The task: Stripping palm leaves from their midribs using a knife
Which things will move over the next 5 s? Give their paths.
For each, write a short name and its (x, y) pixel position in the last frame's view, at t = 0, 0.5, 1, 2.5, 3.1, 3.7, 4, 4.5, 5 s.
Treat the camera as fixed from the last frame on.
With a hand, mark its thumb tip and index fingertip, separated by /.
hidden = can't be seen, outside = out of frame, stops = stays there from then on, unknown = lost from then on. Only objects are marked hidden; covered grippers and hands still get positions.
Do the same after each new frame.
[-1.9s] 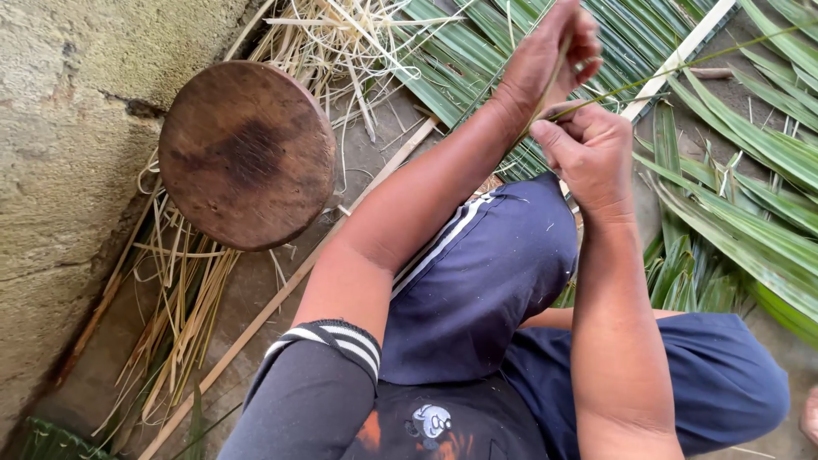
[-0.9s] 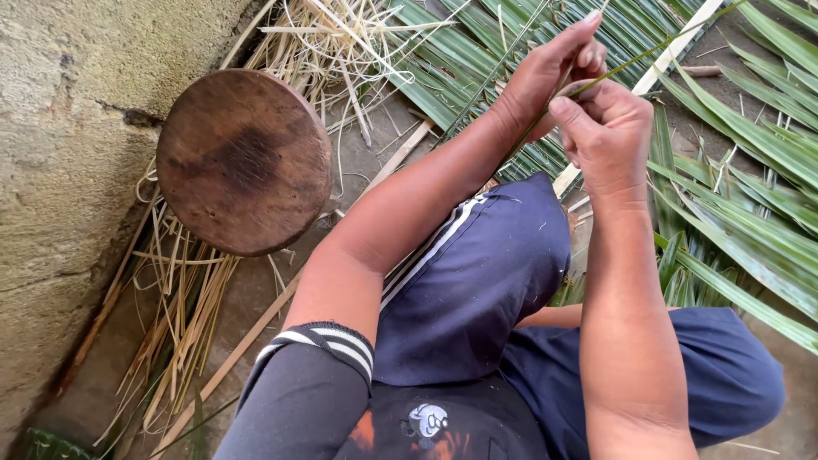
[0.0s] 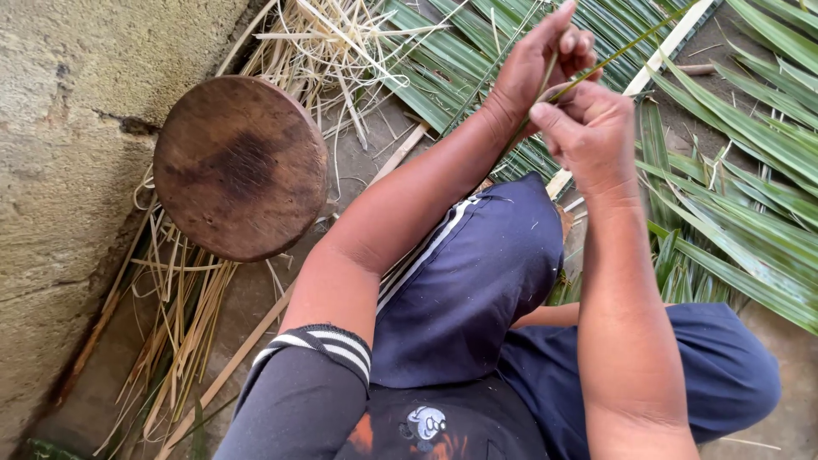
long thin green palm midrib strip: (550, 100) (566, 91) (540, 115) (578, 87) (562, 102) (557, 112) (564, 98) (574, 90) (562, 103)
left hand: (563, 9)/(557, 54) (571, 21)/(564, 68) (559, 22)/(555, 67) (588, 26)/(583, 66) (569, 28)/(573, 70) (569, 9)/(574, 44) (573, 22)/(564, 59) (582, 35)/(578, 77) (572, 22)/(578, 62)
right hand: (543, 109)/(545, 107) (559, 101)/(561, 98) (523, 134)/(525, 134) (572, 93)/(573, 97) (548, 111)/(550, 108) (543, 125)/(546, 124) (554, 108)/(556, 108) (564, 98)/(568, 99) (547, 115)/(549, 114)

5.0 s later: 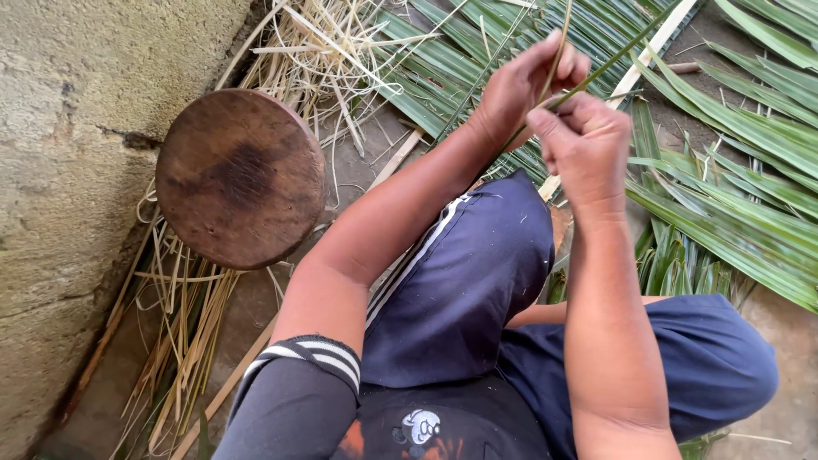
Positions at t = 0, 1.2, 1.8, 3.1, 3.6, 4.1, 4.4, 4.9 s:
long thin green palm midrib strip: (542, 107) (543, 106) (540, 104) (523, 123) (537, 101) (542, 105) (534, 104) (551, 104)
left hand: (547, 30)/(555, 67) (544, 42)/(553, 87) (540, 41)/(552, 80) (530, 21)/(536, 58) (536, 47)/(540, 78) (546, 45)/(560, 87) (530, 53)/(536, 81) (562, 54)/(566, 94)
right hand: (528, 120)/(530, 118) (532, 116)/(533, 116) (527, 119)/(526, 117) (512, 136)/(510, 133) (532, 111)/(534, 112) (533, 113)/(539, 117) (530, 114)/(531, 113) (538, 110)/(542, 111)

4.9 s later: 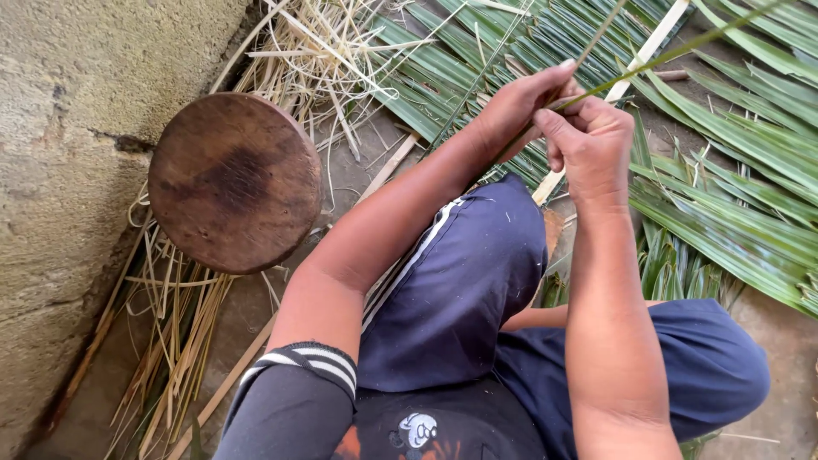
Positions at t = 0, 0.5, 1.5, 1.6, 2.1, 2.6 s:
long thin green palm midrib strip: (550, 106) (519, 128) (550, 96) (541, 102) (528, 108) (521, 113)
left hand: (561, 56)/(565, 96) (531, 28)/(538, 56) (560, 47)/(565, 91) (542, 35)/(547, 70) (536, 57)/(546, 81) (525, 77)/(533, 103)
right hand: (537, 112)/(541, 113) (508, 137)/(511, 139) (543, 102)/(546, 101) (533, 110)/(535, 108) (523, 118)/(526, 116) (523, 125)/(521, 126)

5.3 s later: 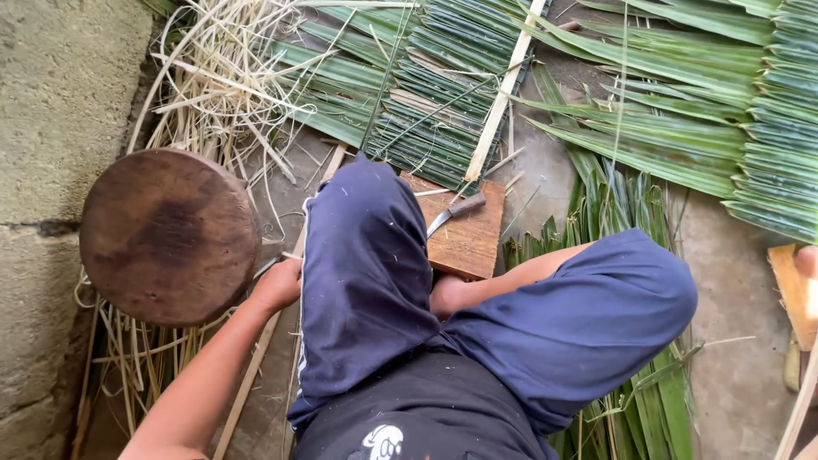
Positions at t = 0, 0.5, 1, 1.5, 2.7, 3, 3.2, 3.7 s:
long thin green palm midrib strip: (294, 258) hidden hidden hidden (333, 224) (332, 232) (325, 233) (322, 232)
left hand: (310, 275)/(312, 274) (299, 281)/(298, 282) (319, 263)/(317, 266) (317, 260)/(315, 268) (329, 242)/(325, 235) (329, 245)/(329, 237) (320, 240)/(319, 231) (323, 251)/(321, 244)

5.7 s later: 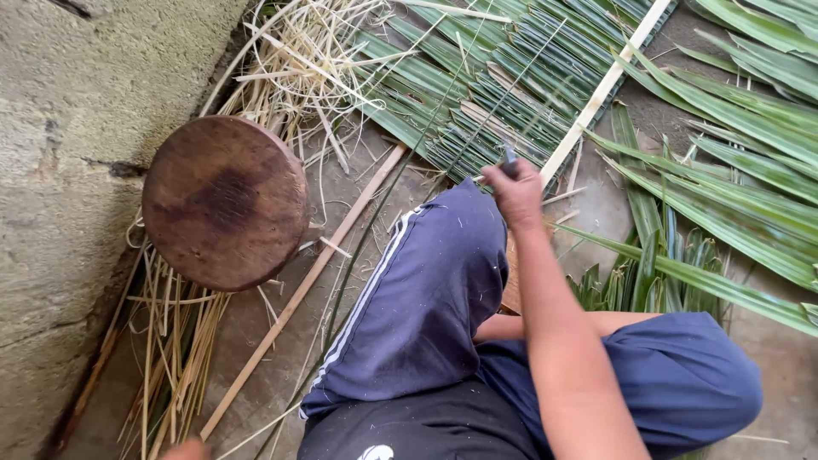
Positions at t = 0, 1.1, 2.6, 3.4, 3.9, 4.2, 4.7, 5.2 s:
small knife with wooden handle: (510, 161) (476, 154) (482, 156) (479, 157) (479, 153) (477, 154) (487, 152) (501, 146)
long thin green palm midrib strip: hidden (436, 206) (428, 214) (455, 181) (460, 164) (459, 167) (456, 176) (431, 208)
right hand: (492, 164)/(505, 168) (481, 161)/(475, 147) (491, 163)/(490, 153) (492, 163)/(482, 139) (489, 160)/(482, 146) (489, 164)/(483, 153) (498, 161)/(493, 149) (511, 153)/(504, 141)

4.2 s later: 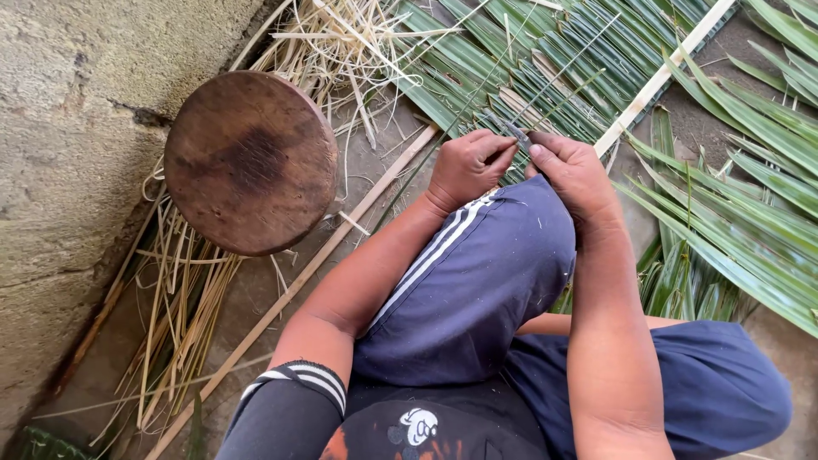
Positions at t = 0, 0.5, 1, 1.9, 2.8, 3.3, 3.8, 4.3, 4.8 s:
small knife with wooden handle: (523, 139) (532, 139) (549, 135) (526, 152) (632, 170) (515, 149) (523, 152) (557, 146) (629, 188)
long thin green palm midrib strip: (504, 151) (499, 160) (467, 190) (511, 163) (472, 185) (509, 158) (492, 180) (487, 189) (467, 173)
left hand: (515, 148)/(517, 141) (505, 160)/(510, 156) (468, 193)/(473, 187) (506, 160)/(512, 170) (471, 185)/(481, 191) (507, 167)/(513, 162) (490, 186)/(494, 179) (479, 196)/(482, 190) (463, 185)/(470, 184)
right hand: (534, 152)/(528, 139) (543, 149)/(539, 137) (559, 143)/(552, 129) (535, 157)/(525, 145) (641, 116)/(623, 104) (525, 157)/(516, 133) (528, 159)/(521, 155) (561, 147)/(554, 143) (654, 116)/(647, 92)

